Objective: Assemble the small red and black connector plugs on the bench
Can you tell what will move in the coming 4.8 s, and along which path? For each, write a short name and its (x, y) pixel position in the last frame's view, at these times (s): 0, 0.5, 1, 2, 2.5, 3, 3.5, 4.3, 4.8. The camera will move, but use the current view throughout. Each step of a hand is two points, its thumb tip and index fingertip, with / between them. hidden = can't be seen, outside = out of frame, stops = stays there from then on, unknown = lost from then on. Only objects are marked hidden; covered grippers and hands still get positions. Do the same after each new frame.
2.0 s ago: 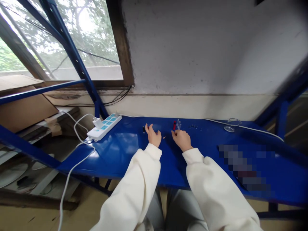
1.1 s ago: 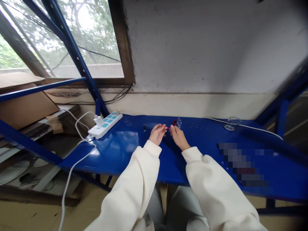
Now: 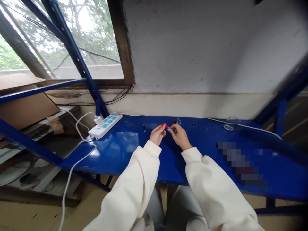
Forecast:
red connector plug: (167, 127) (161, 126) (166, 128) (174, 127) stops
black connector plug: (144, 128) (144, 128) (144, 128) (144, 128) (144, 128) (145, 128) (152, 126) (163, 126) (165, 126)
clear plastic plug sleeve: (170, 130) (180, 131) (181, 130) (179, 129) (180, 129) hidden hidden hidden hidden
left hand: (165, 126)/(166, 125) (164, 126)/(163, 126) (169, 130)/(168, 129) (176, 130)/(174, 132) (176, 131)/(173, 130) (153, 125)/(136, 124) (157, 124)/(156, 124) (164, 126)/(165, 125) (164, 126)/(164, 125)
right hand: (170, 130)/(170, 129) (179, 133)/(180, 133) (180, 131)/(181, 132) (179, 131)/(180, 132) (179, 131)/(181, 132) (175, 131)/(178, 136) (169, 130)/(171, 135) (170, 129)/(169, 134) (169, 129)/(168, 131)

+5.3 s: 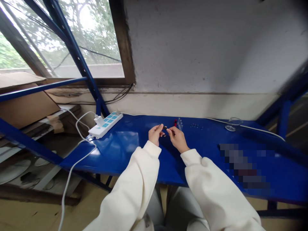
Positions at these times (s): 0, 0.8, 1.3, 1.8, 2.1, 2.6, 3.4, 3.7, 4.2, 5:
black connector plug: (165, 128) (162, 128) (161, 128) (163, 127) (160, 125) (174, 130) (175, 131) (172, 130) (166, 125) (168, 125)
clear plastic plug sleeve: (167, 129) (164, 130) (164, 130) (166, 129) (173, 129) (181, 132) (180, 133) (180, 133) (171, 129) hidden
left hand: (163, 125)/(163, 126) (160, 124)/(160, 127) (159, 123)/(160, 126) (163, 125)/(163, 126) (165, 124)/(164, 124) (177, 132)/(175, 133) (176, 133)/(177, 130) (174, 131)/(174, 130) (169, 125)/(168, 124) (170, 126)/(170, 122)
right hand: (169, 130)/(168, 132) (165, 131)/(168, 133) (165, 132)/(167, 132) (168, 131)/(167, 130) (177, 134)/(176, 132) (181, 135)/(182, 135) (181, 136)/(182, 136) (180, 134)/(181, 134) (172, 129)/(173, 130) (169, 136)/(170, 135)

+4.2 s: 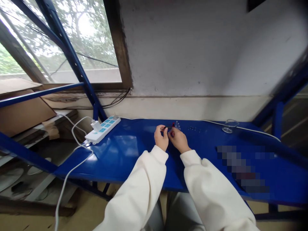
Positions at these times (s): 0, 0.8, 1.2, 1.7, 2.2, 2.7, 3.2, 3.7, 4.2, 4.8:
black connector plug: (164, 129) (166, 128) (168, 129) (169, 129) (168, 132) (168, 131) (169, 132) (159, 130) (142, 130) (140, 131)
left hand: (167, 129)/(165, 127) (167, 129)/(167, 126) (169, 130)/(169, 126) (169, 130)/(170, 128) (168, 129)/(166, 128) (170, 130)/(169, 129) (171, 133)/(170, 134) (164, 132)/(162, 132) (144, 133)/(143, 133) (143, 134)/(140, 135)
right hand: (170, 133)/(171, 134) (167, 139)/(168, 139) (168, 139)/(167, 137) (170, 136)/(172, 136) (170, 134)/(171, 136) (172, 134)/(172, 135) (172, 135)/(172, 136) (167, 136)/(168, 135) (168, 135)/(167, 134) (182, 132)/(184, 131)

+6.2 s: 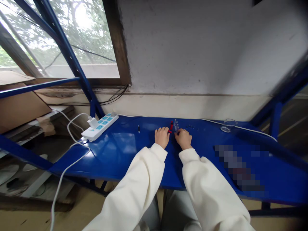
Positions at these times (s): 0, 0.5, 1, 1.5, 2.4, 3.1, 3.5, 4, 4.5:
red connector plug: (171, 130) (170, 133) (170, 131) (168, 133) (171, 130) (174, 133) (172, 135) (170, 132) (156, 122)
left hand: (169, 133)/(169, 132) (168, 132)/(169, 132) (167, 131)/(168, 130) (166, 133)/(167, 133) (167, 130)/(168, 131) (172, 131)/(173, 130) (173, 132)/(173, 133) (172, 130)/(172, 132) (156, 120)/(157, 120)
right hand: (176, 133)/(178, 132) (176, 133)/(178, 133) (175, 133)/(176, 134) (173, 135)/(174, 135) (172, 135)/(173, 135) (172, 135)/(173, 137) (198, 138)/(207, 133) (186, 125)/(184, 123) (169, 131)/(167, 131)

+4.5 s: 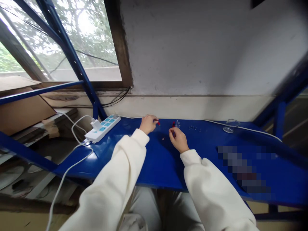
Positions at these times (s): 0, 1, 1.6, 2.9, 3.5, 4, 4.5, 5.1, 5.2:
red connector plug: (158, 123) (145, 130) stops
red connector plug: (174, 127) (174, 127) (174, 127) (173, 127) (166, 129) (164, 129) (163, 129) (166, 130) (167, 130)
clear plastic plug sleeve: hidden hidden (177, 128) (177, 128) (176, 130) (169, 128) (169, 129) stops
left hand: (158, 122)/(159, 122) (144, 128)/(145, 128) (144, 128)/(145, 129) (173, 130)/(173, 127) (163, 130)/(163, 129) (161, 130)/(160, 130) (160, 128)/(158, 129) (164, 129)/(162, 129) (164, 129)/(163, 129)
right hand: (171, 132)/(169, 132) (169, 134)/(167, 134) (169, 134)/(167, 134) (175, 135)/(175, 131) (174, 135)/(175, 131) (174, 130)/(172, 128) (174, 129)/(173, 130) (172, 131)/(170, 129) (173, 130)/(171, 127)

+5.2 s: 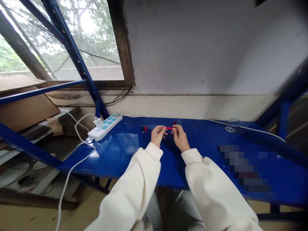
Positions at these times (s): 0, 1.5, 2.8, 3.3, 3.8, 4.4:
red connector plug: (168, 128) (151, 128) stops
left hand: (166, 128)/(165, 128) (151, 126)/(150, 125) (150, 127)/(150, 126) (163, 125)/(164, 121) (174, 130)/(178, 123) (172, 127)/(173, 127)
right hand: (175, 129)/(173, 126) (173, 129)/(171, 128) (177, 133)/(176, 133) (177, 135)/(178, 131) (176, 134)/(177, 129) (175, 132)/(177, 128)

